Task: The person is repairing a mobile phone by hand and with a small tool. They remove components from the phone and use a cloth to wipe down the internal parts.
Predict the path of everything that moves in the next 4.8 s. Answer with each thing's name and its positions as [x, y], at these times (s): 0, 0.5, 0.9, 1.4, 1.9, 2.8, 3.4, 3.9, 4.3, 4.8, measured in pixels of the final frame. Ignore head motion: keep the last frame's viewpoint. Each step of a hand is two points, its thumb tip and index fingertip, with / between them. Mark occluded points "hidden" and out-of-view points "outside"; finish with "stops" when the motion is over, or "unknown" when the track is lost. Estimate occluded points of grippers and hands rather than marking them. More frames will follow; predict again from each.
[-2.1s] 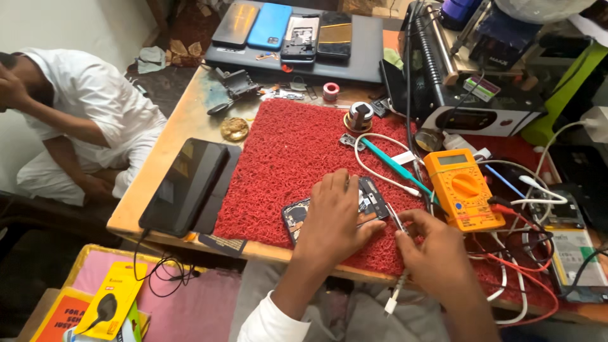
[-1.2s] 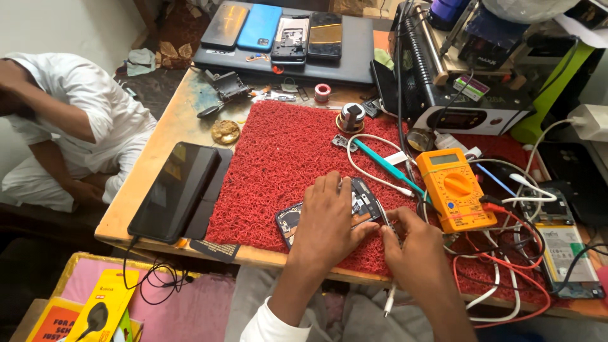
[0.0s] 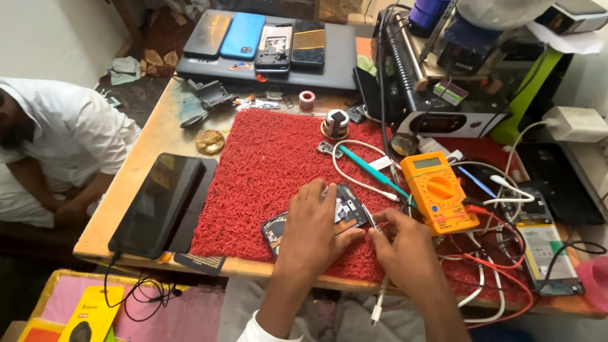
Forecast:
small white cloth: [338, 208] [337, 209] [337, 210] [336, 212] [337, 214] [334, 219] stops
left hand: [362, 233]/[333, 185] [360, 236]/[332, 187] [359, 236]/[331, 187] [361, 242]/[337, 189] [358, 244]/[336, 191] [356, 253]/[336, 195] [355, 258]/[338, 199] stops
right hand: [372, 233]/[375, 222] [367, 222]/[368, 213] [364, 218]/[365, 210] [373, 224]/[377, 213] [372, 222]/[374, 215] [384, 215]/[382, 205] [384, 226]/[383, 218] [383, 226]/[380, 217] [384, 222]/[382, 217] [386, 219]/[381, 208]

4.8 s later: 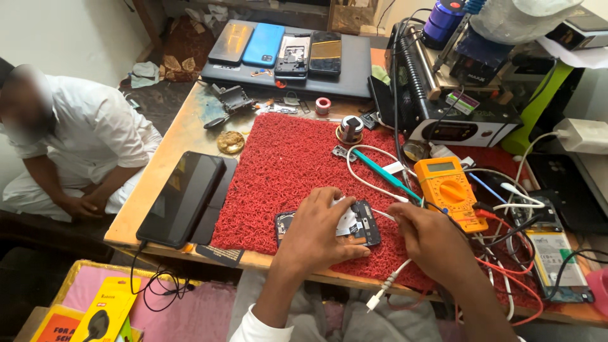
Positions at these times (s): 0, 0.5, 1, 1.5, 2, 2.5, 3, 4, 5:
metal tweezers: [389, 218] [393, 218] [375, 199] [377, 201] [394, 206] [395, 226] [389, 228] [390, 225] [384, 225]
left hand: [366, 257]/[351, 200] [365, 256]/[349, 201] [366, 254]/[352, 199] [366, 253]/[351, 198] [366, 255]/[350, 198] [364, 256]/[350, 201] [367, 257]/[351, 200] [366, 257]/[351, 199] [362, 238]/[348, 200]
right hand: [397, 220]/[393, 210] [388, 221]/[392, 210] [371, 207]/[381, 206] [373, 210]/[381, 209] [387, 210]/[395, 211] [395, 233]/[394, 214] [394, 236]/[394, 226] [395, 231]/[394, 223] [384, 231]/[386, 218]

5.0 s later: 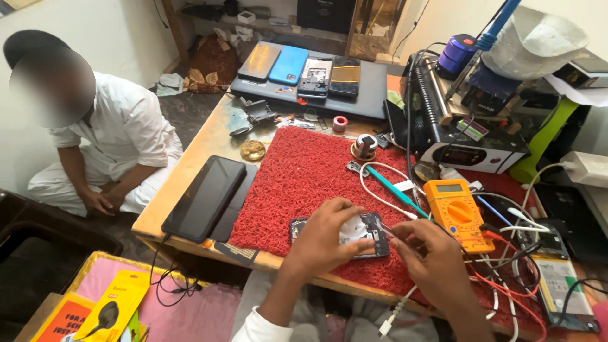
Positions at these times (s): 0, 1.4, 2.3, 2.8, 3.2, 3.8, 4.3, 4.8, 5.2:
metal tweezers: [394, 237] [382, 246] [395, 237] [391, 226] [392, 223] [389, 222] [391, 223] [390, 219] [391, 217]
small white cloth: [352, 229] [348, 234] [339, 238] [351, 238] [349, 234] stops
left hand: [373, 247]/[361, 210] [351, 231]/[351, 217] [347, 214]/[347, 202] [365, 244]/[367, 195] [366, 245]/[363, 188] [364, 240]/[360, 202] [364, 242]/[358, 203] [364, 240]/[358, 204] [365, 241]/[352, 194]
right hand: [394, 242]/[396, 231] [384, 254]/[378, 242] [396, 247]/[399, 235] [391, 234]/[393, 224] [396, 229]/[396, 221] [393, 230]/[394, 222] [392, 229]/[394, 220] [394, 224]/[391, 216] [394, 222]/[389, 213]

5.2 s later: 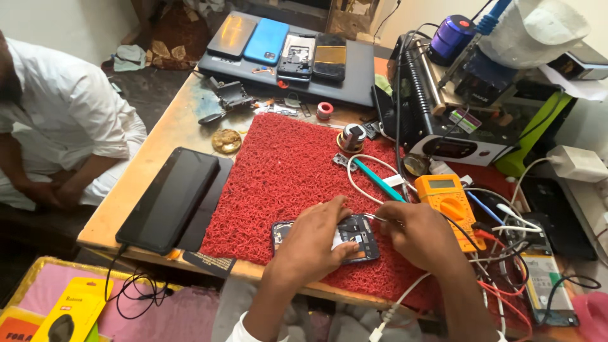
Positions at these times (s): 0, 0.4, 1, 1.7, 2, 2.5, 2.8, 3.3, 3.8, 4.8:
opened black smartphone: [325, 239] [325, 241] [326, 242] [326, 240] [326, 244] [328, 247] [329, 250] [331, 264] [332, 266] [332, 269]
metal tweezers: [381, 219] [382, 220] [382, 219] [380, 217] [380, 220] [377, 221] [381, 225] [385, 245] [386, 250] [385, 253]
small white cloth: [337, 239] [336, 239] [336, 240] [336, 239] [336, 239] [335, 240] [336, 243] [338, 255] stops
left hand: [355, 248]/[340, 196] [355, 251]/[338, 192] [355, 253]/[332, 179] [356, 253]/[333, 181] [357, 256]/[333, 183] [358, 258]/[336, 186] [360, 264]/[343, 185] [356, 286]/[359, 197] [354, 291]/[365, 203] [357, 291]/[370, 211]
right hand: [384, 225]/[379, 215] [384, 227]/[376, 215] [380, 226]/[373, 216] [380, 225]/[371, 214] [386, 225]/[379, 214] [391, 231]/[382, 218] [389, 230]/[382, 220] [391, 250]/[386, 239] [393, 261]/[388, 248] [394, 262]/[387, 250]

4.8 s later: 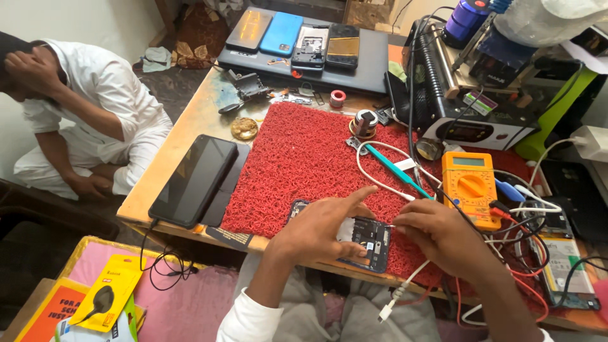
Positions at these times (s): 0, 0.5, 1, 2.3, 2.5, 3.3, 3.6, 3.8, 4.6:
metal tweezers: [393, 226] [393, 228] [394, 230] [395, 256] [404, 260] [397, 265] [399, 264] [394, 271] [356, 280]
small white cloth: [346, 230] [346, 230] [346, 230] [370, 250] [379, 262] [384, 249] [393, 253] [388, 261] [356, 252]
left hand: [364, 260]/[377, 184] [365, 261]/[375, 186] [365, 261]/[376, 187] [377, 249]/[369, 227] [388, 267]/[384, 236] [375, 243]/[383, 247] [370, 259]/[389, 252] [381, 270]/[392, 260] [345, 254]/[357, 253]
right hand: [403, 235]/[395, 224] [400, 235]/[396, 226] [398, 236]/[398, 227] [396, 268]/[393, 250] [393, 269]/[389, 255] [399, 281]/[397, 276] [404, 278]/[393, 279] [402, 285]/[393, 292] [357, 299]/[349, 288]

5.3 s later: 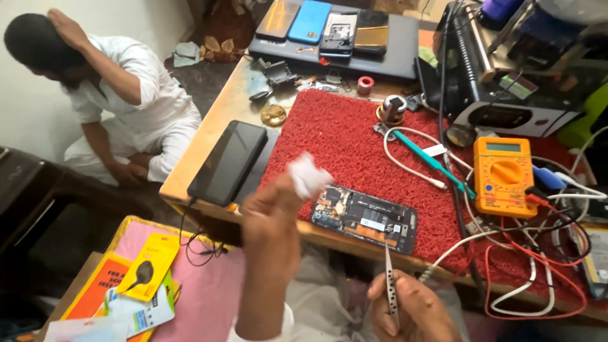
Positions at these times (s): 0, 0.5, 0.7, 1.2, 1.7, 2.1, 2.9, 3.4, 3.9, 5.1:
metal tweezers: [390, 283] [399, 285] [400, 294] [387, 292] [382, 303] [395, 282] [421, 259] [447, 266] [406, 289] [399, 319]
small white cloth: [309, 176] [394, 252] [391, 251] [385, 254] [288, 198] [389, 255] [398, 255] [393, 255] [379, 252] [431, 300]
left hand: [295, 184]/[307, 174] [385, 255]/[405, 259] [383, 254]/[417, 263] [377, 260]/[405, 282] [291, 213]/[317, 214] [381, 255]/[416, 257] [394, 260]/[405, 234] [387, 269]/[388, 258] [372, 260]/[369, 258] [413, 288]/[424, 293]
right hand: [407, 288]/[378, 296] [417, 306]/[400, 317] [417, 310]/[403, 318] [403, 305]/[387, 299] [404, 311]/[378, 323] [408, 292]/[385, 298] [398, 268]/[399, 247] [413, 279]/[415, 280] [415, 285]/[398, 288] [403, 307]/[393, 333]

